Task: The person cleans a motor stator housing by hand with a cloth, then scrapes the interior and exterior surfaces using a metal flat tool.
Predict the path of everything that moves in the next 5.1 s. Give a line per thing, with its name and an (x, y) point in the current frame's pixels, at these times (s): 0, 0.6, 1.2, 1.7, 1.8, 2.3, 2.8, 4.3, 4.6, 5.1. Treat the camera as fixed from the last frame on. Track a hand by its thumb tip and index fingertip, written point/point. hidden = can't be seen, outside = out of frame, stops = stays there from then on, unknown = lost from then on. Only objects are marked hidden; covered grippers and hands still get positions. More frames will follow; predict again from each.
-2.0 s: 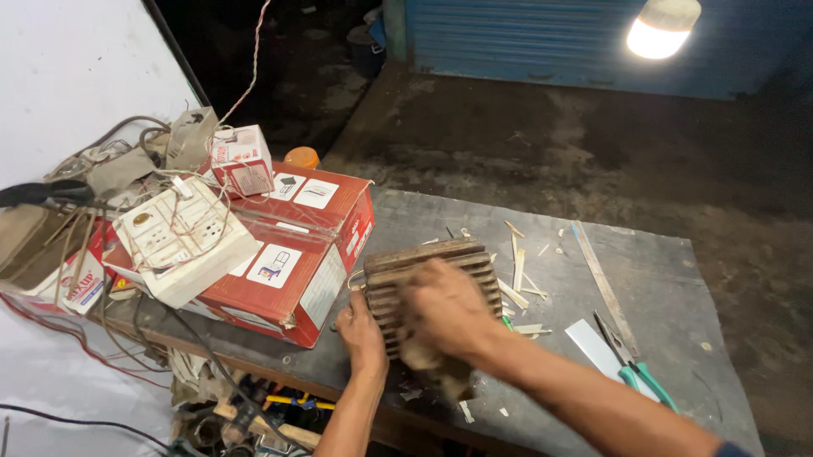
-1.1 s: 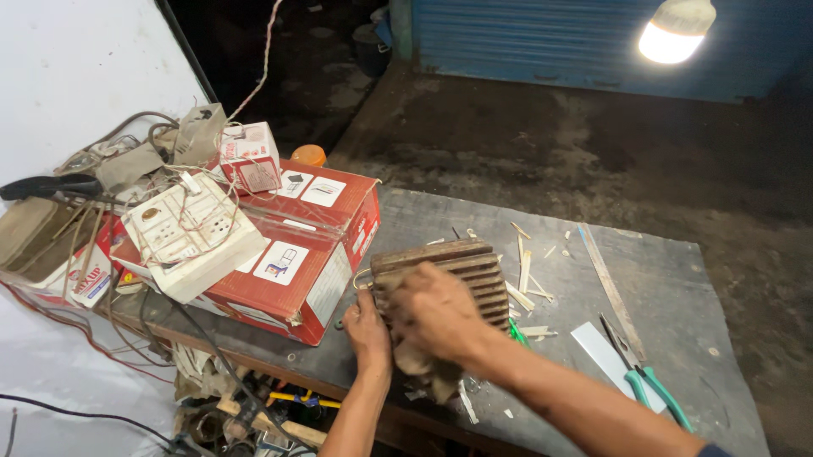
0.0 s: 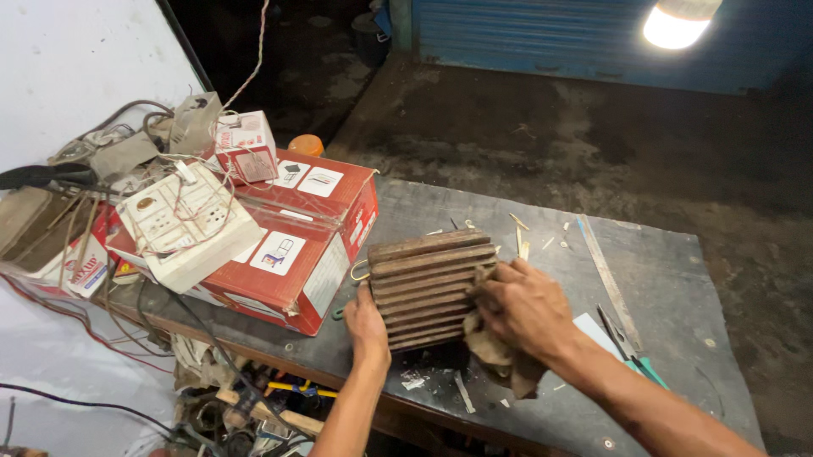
finned metal motor stator housing: (432, 291) (440, 287) (435, 288) (428, 288) (430, 289) (436, 289) (430, 288) (440, 278) (435, 274) (443, 291)
dirty khaki cloth: (502, 343) (401, 364) (451, 351) (464, 342) (505, 334) (409, 360) (501, 337) (507, 312) (501, 315) (525, 321)
left hand: (363, 282)/(389, 285) (366, 280)/(389, 295) (363, 288)/(384, 288) (356, 287)/(379, 289) (359, 284)/(381, 286) (363, 281)/(390, 289) (362, 290)/(387, 289) (389, 256)/(388, 274) (384, 255)/(387, 272) (391, 287)/(398, 284)
right hand: (484, 307)/(476, 292) (376, 324)/(380, 309) (433, 309)/(434, 294) (448, 304)/(444, 285) (487, 296)/(487, 279) (390, 324)/(395, 313) (482, 298)/(480, 282) (496, 259)/(499, 281) (495, 268)/(487, 277) (512, 282)/(512, 286)

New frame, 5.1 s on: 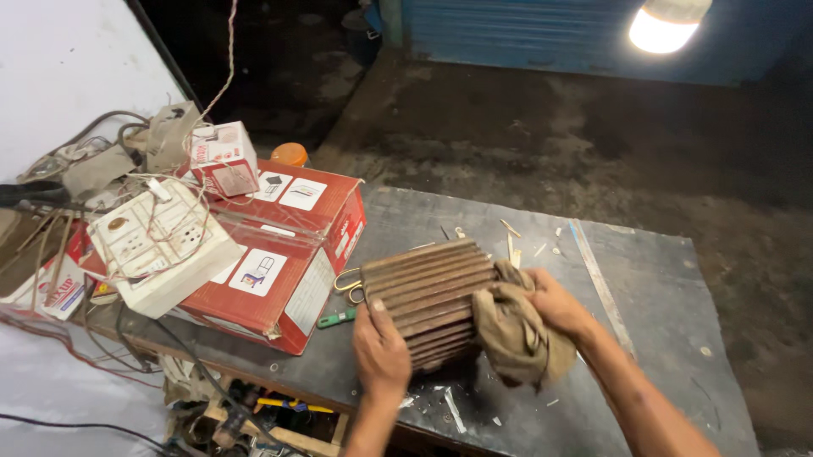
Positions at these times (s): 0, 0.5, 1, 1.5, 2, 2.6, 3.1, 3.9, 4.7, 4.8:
finned metal motor stator housing: (432, 303) (437, 315) (428, 317) (444, 317) (441, 316) (440, 317) (443, 312) (444, 304) stops
dirty khaki cloth: (518, 330) (559, 318) (449, 302) (358, 305) (478, 307) (436, 313) (421, 286) (466, 296) (500, 305) (481, 298)
left hand: (376, 303)/(384, 298) (371, 303)/(386, 311) (356, 315)/(379, 314) (361, 320)/(353, 303) (357, 312)/(374, 317) (361, 313)/(371, 316) (359, 301)/(372, 308) (354, 288)/(376, 304) stops
right hand: (503, 291)/(504, 294) (569, 268)/(564, 273) (460, 329)/(446, 278) (364, 331)/(341, 293) (487, 331)/(472, 287) (445, 334)/(425, 290) (397, 284)/(398, 257) (453, 316)/(457, 288) (483, 307)/(494, 283) (452, 307)/(464, 290)

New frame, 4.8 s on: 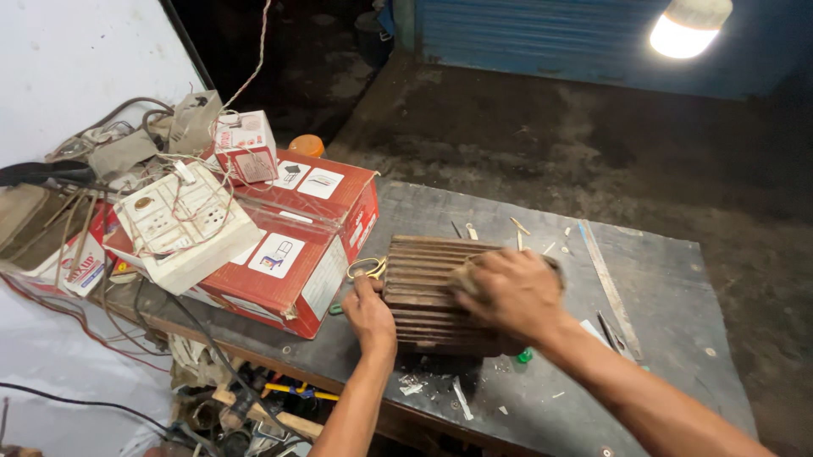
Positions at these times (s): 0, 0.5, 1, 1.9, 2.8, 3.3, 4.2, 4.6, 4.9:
dirty khaki cloth: (489, 287) (394, 302) (577, 317) (423, 306) (490, 334) (395, 320) (429, 331) (561, 305) (552, 291)
left hand: (359, 277)/(383, 293) (356, 279)/(377, 287) (365, 268)/(385, 276) (366, 291)/(385, 288) (367, 287)/(383, 293) (380, 292)/(374, 286) (365, 283)/(379, 305) (364, 281)/(382, 283) (363, 281)/(378, 294)
right hand: (462, 294)/(474, 279) (372, 303)/(379, 283) (570, 268)/(566, 270) (431, 315)/(415, 280) (502, 345)/(488, 303) (402, 329)/(387, 298) (435, 332)/(421, 298) (574, 291)/(574, 271) (559, 274)/(581, 260)

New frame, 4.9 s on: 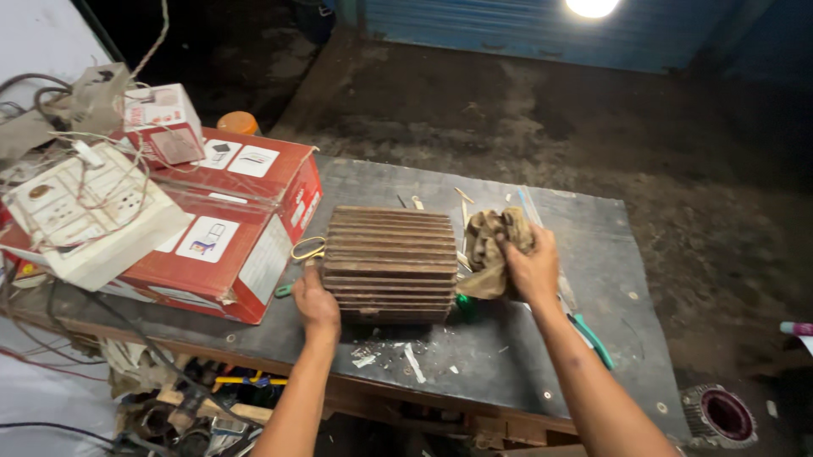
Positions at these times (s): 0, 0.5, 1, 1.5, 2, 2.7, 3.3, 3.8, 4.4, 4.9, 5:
dirty khaki cloth: (494, 254) (480, 269) stops
long flat metal blade: (545, 251) (545, 251) (587, 235) (584, 209) hidden hidden (298, 155) (318, 156) (267, 144) (281, 191) (263, 191)
left hand: (309, 262)/(327, 275) (309, 262)/(327, 281) (314, 268)/(325, 268) (309, 263)/(327, 271) (305, 263)/(324, 274) (307, 268)/(323, 277) (309, 268)/(311, 261) (311, 271)/(320, 270) (310, 276)/(326, 280) (307, 270)/(327, 287) (309, 271)/(323, 275)
right hand: (501, 238)/(521, 222) (520, 242)/(519, 226) (548, 264)/(555, 246) (539, 237)/(542, 233) (467, 251)/(451, 234) (470, 247)/(454, 233) (478, 262)/(449, 237) (465, 258)/(431, 236) (482, 243)/(432, 230) (496, 277)/(462, 254) (495, 278)/(455, 255)

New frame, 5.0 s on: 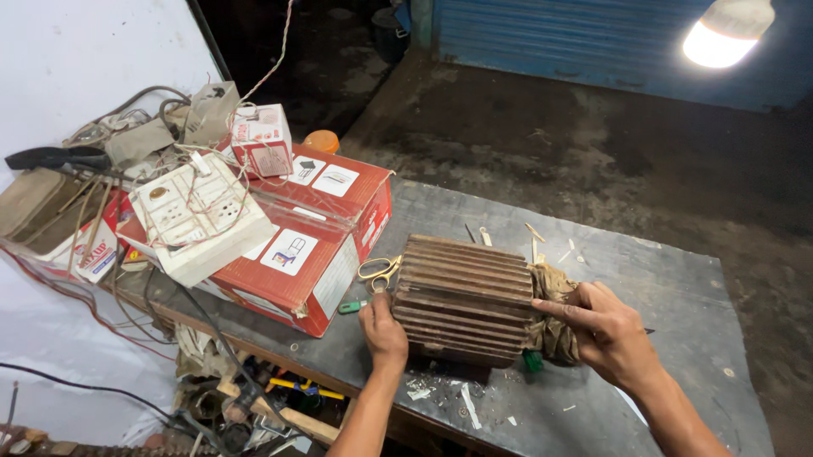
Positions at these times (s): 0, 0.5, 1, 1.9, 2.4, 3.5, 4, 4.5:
long flat metal blade: (532, 306) (547, 316) (485, 309) (503, 318) (501, 313) (537, 295) (588, 309) (566, 344)
right hand: (579, 330)/(538, 300) (577, 337)/(555, 311) (519, 325)/(481, 299) (538, 335)/(501, 305) (540, 332)/(504, 306) (516, 301)/(500, 275) (514, 301)/(495, 268) (499, 322)/(454, 276)

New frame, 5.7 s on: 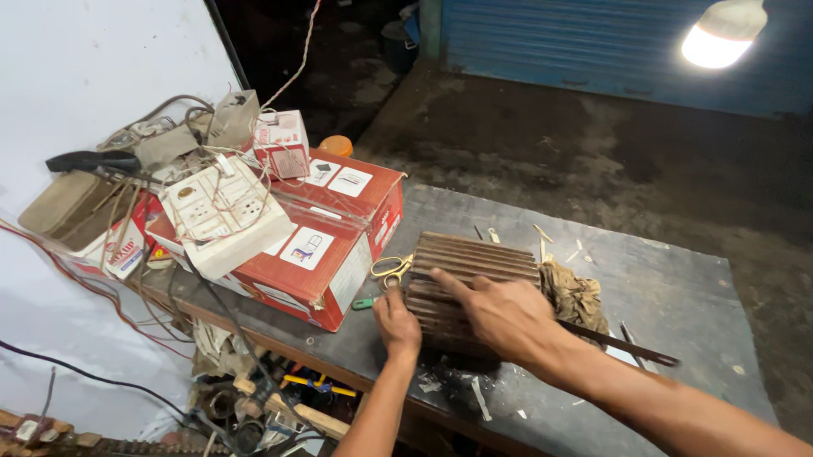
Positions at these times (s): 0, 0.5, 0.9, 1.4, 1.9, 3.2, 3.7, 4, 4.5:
long flat metal blade: (546, 319) (550, 326) (534, 319) (536, 313) (536, 310) (554, 301) (596, 317) (579, 321) (608, 316)
left hand: (398, 292)/(399, 283) (392, 285)/(408, 298) (395, 286)/(403, 294) (392, 285)/(408, 297) (390, 280)/(408, 298) (391, 285)/(405, 297) (393, 283)/(403, 304) (397, 285)/(410, 297) (399, 291)/(399, 284)
right hand: (477, 307)/(437, 264) (484, 309)/(446, 265) (468, 306)/(432, 264) (471, 299)/(433, 262) (469, 301)/(432, 263) (483, 298)/(442, 260) (533, 311)/(486, 274) (514, 305)/(474, 274) (539, 313)/(497, 273)

